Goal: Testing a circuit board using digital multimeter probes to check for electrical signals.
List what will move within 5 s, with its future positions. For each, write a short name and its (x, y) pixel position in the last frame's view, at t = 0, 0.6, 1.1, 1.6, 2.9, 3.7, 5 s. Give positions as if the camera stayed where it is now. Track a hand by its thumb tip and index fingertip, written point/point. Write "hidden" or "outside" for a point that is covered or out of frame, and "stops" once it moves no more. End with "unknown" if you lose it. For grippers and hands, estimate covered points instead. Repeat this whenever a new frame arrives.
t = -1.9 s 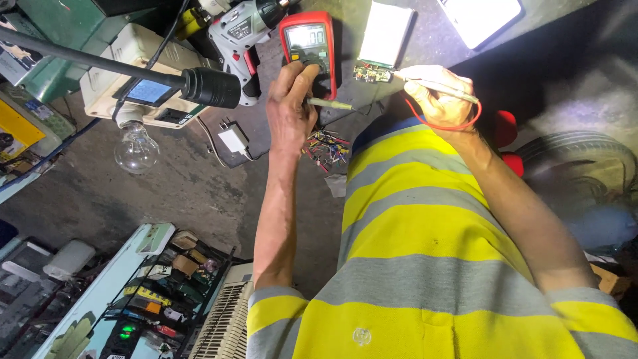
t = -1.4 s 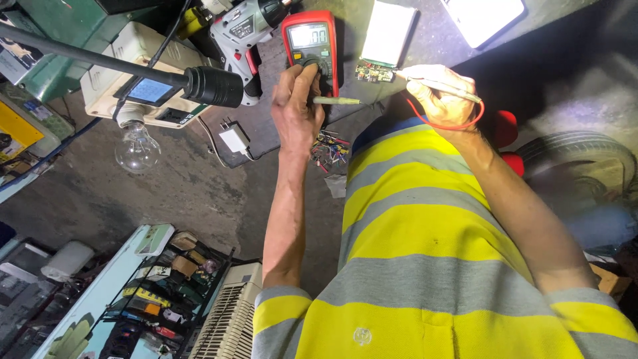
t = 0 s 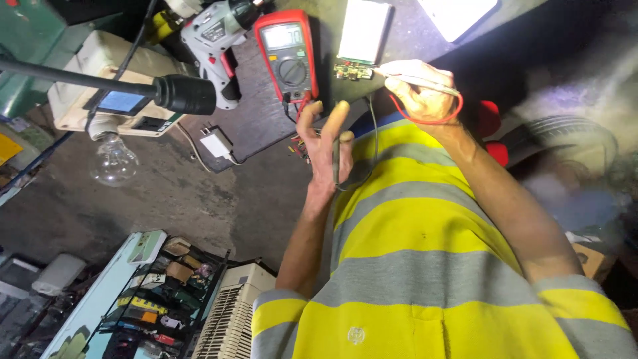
test probe with red lead: (419, 82) (414, 83) (413, 83) (413, 83) (413, 83) (386, 161) (344, 183)
test probe with black lead: (336, 158) (327, 123) (326, 117) (322, 114) (320, 112) (368, 139) (420, 116)
left hand: (344, 135)/(340, 106) (340, 101)/(329, 84) (339, 97)/(328, 79) (334, 95)/(326, 80) (334, 93)/(327, 78) (382, 138)/(383, 102) (330, 173)/(325, 147)
right hand: (389, 76)/(385, 69) (384, 77)/(381, 70) (382, 78)/(380, 72) (383, 76)/(379, 73) (382, 75)/(380, 71) (377, 143)/(389, 126) (439, 88)/(412, 96)

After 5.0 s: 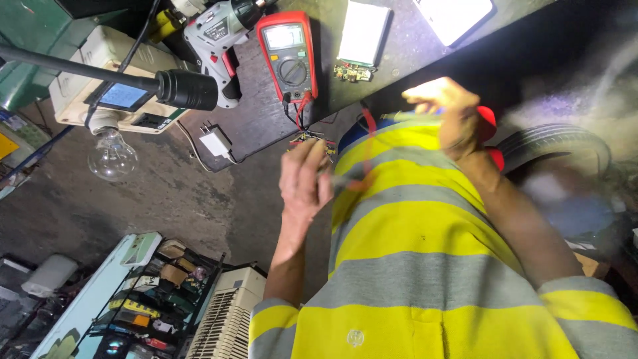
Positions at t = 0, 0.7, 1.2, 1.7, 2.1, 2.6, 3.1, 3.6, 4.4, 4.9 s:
test probe with red lead: (341, 182) (327, 114) (327, 108) (326, 105) (325, 105) stops
test probe with black lead: (417, 117) (417, 90) (415, 94) (408, 95) stops
left hand: (328, 171)/(323, 145) (336, 103)/(329, 87) (335, 95)/(325, 79) stops
right hand: (435, 88)/(409, 97) (408, 83)/(401, 83) (386, 86)/(394, 75) (377, 86)/(390, 80) stops

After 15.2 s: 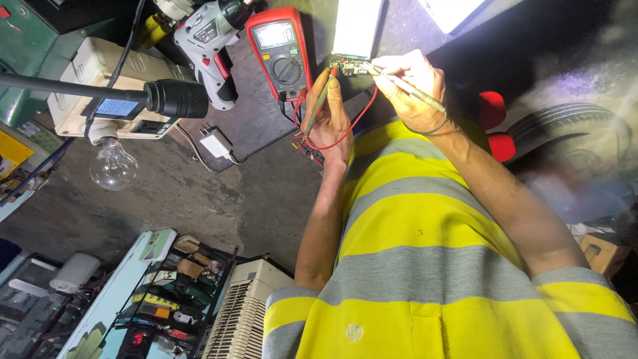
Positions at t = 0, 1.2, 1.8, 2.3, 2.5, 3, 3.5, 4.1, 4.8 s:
right hand: (377, 78)/(389, 71) (377, 78)/(390, 71) (376, 78)/(389, 70) (376, 78)/(386, 66) (375, 79)/(386, 65) (376, 78)/(384, 65) (377, 78)/(390, 72) (377, 79)/(375, 67) (376, 78)/(387, 67)

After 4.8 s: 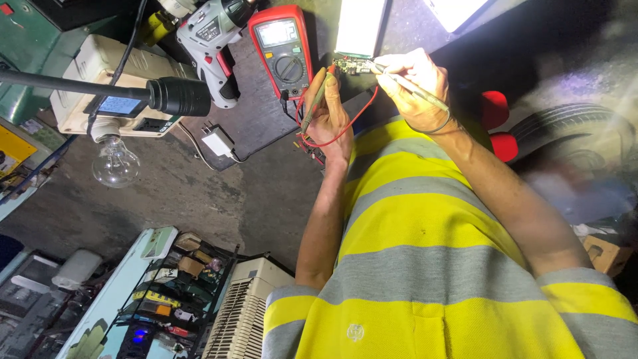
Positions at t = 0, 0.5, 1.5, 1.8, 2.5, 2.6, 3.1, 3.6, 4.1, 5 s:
right hand: (379, 77)/(390, 66) (379, 78)/(391, 68) (379, 77)/(392, 68) (381, 75)/(390, 64) (385, 78)/(382, 74) (383, 76)/(387, 72) (383, 74)/(394, 65) (382, 76)/(376, 68) (382, 74)/(395, 65) (386, 77)/(382, 72)

